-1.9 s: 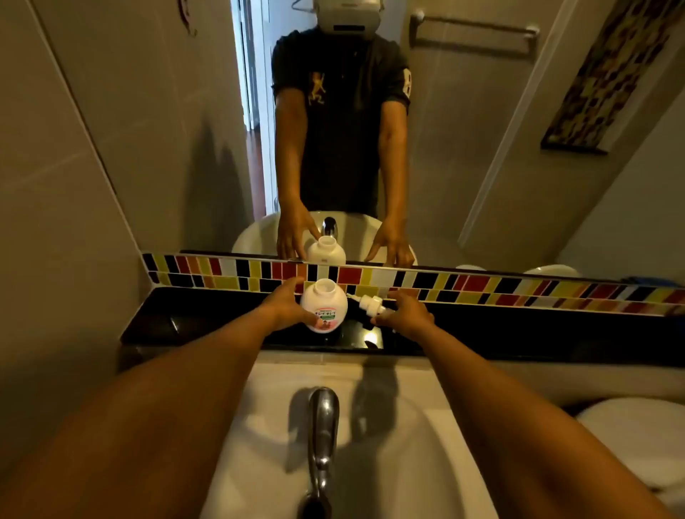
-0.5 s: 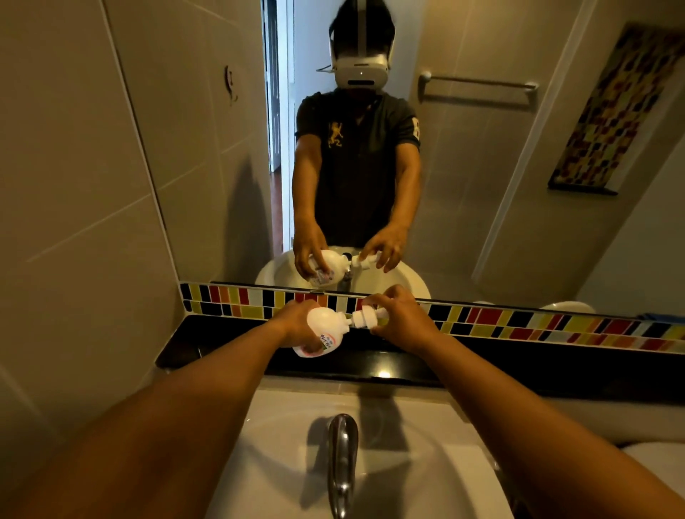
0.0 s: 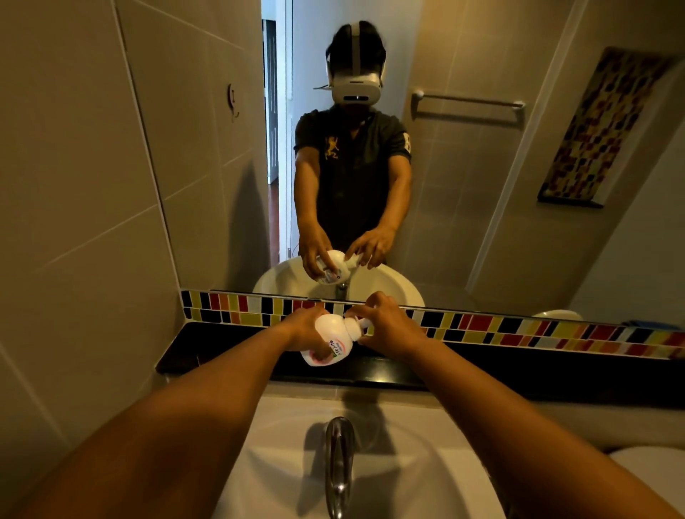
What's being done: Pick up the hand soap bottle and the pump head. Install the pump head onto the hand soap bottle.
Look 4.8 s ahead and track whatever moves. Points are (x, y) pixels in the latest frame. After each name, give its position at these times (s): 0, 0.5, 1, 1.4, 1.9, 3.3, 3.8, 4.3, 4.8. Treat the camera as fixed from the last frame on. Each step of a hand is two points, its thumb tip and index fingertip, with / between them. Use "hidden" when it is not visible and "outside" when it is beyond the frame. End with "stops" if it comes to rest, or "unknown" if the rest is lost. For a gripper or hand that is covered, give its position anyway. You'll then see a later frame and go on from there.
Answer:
white hand soap bottle with pink label: (330, 339) (331, 336) (335, 337) (335, 333) (337, 329) (338, 326) (340, 327) stops
white soap pump head: (361, 326) (366, 309) (369, 307) (369, 301) (371, 298) (373, 295) (375, 297) stops
left hand: (328, 357)/(330, 321) (333, 351)/(331, 320) (338, 350)/(335, 322) (340, 346)/(337, 318) (340, 343)/(339, 314) (342, 340)/(340, 312) (343, 339)/(342, 312) stops
right hand: (354, 343)/(347, 311) (357, 317)/(375, 293) (351, 317)/(354, 313) (355, 315)/(353, 305) (358, 308)/(356, 301) (358, 310)/(356, 308) (358, 308)/(359, 309) (359, 306)/(359, 315) (359, 303)/(361, 313)

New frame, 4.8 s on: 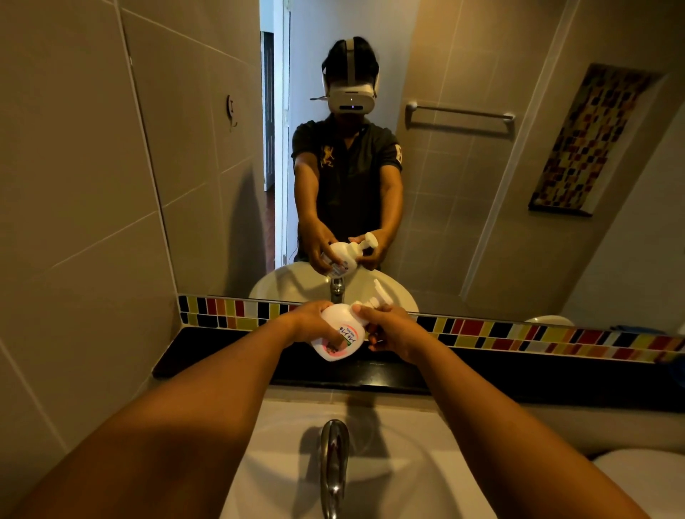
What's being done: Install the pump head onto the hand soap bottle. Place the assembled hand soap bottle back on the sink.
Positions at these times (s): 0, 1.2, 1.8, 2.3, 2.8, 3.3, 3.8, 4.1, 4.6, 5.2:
white hand soap bottle with pink label: (339, 331) (343, 339) (350, 336) (352, 337) (359, 339) (355, 338) (349, 332) (350, 340) stops
white soap pump head: (374, 301) (376, 301) (383, 299) (383, 297) (387, 301) (380, 300) (358, 292) (358, 305) (352, 312) (351, 308)
left hand: (343, 344)/(342, 317) (345, 347)/(346, 331) (356, 343)/(353, 323) (356, 343)/(355, 326) (366, 349)/(360, 321) (361, 347)/(353, 322) (352, 343)/(345, 319) (349, 353)/(347, 327) (343, 357)/(341, 330) (344, 356)/(340, 331)
right hand: (354, 307)/(356, 317) (356, 306)/(352, 310) (357, 301)/(364, 306) (356, 302)/(364, 303) (360, 304)/(371, 306) (354, 306)/(362, 308) (359, 336)/(361, 319) (360, 349)/(361, 327) (359, 352)/(355, 329) (346, 311)/(352, 294)

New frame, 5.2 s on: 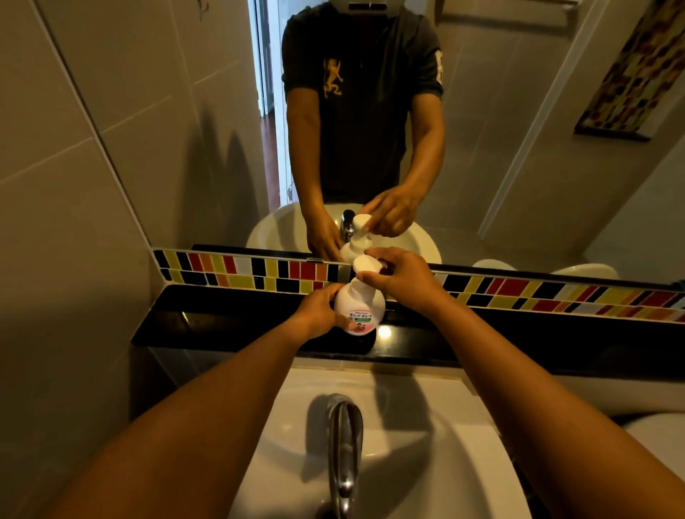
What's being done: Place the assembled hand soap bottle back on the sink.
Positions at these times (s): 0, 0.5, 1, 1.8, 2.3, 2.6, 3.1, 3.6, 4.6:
right hand: (360, 273)/(367, 250) (357, 270)/(371, 248) (363, 274)/(369, 247) (355, 273)/(371, 257) (365, 270)/(363, 256) (366, 281)/(363, 255) stops

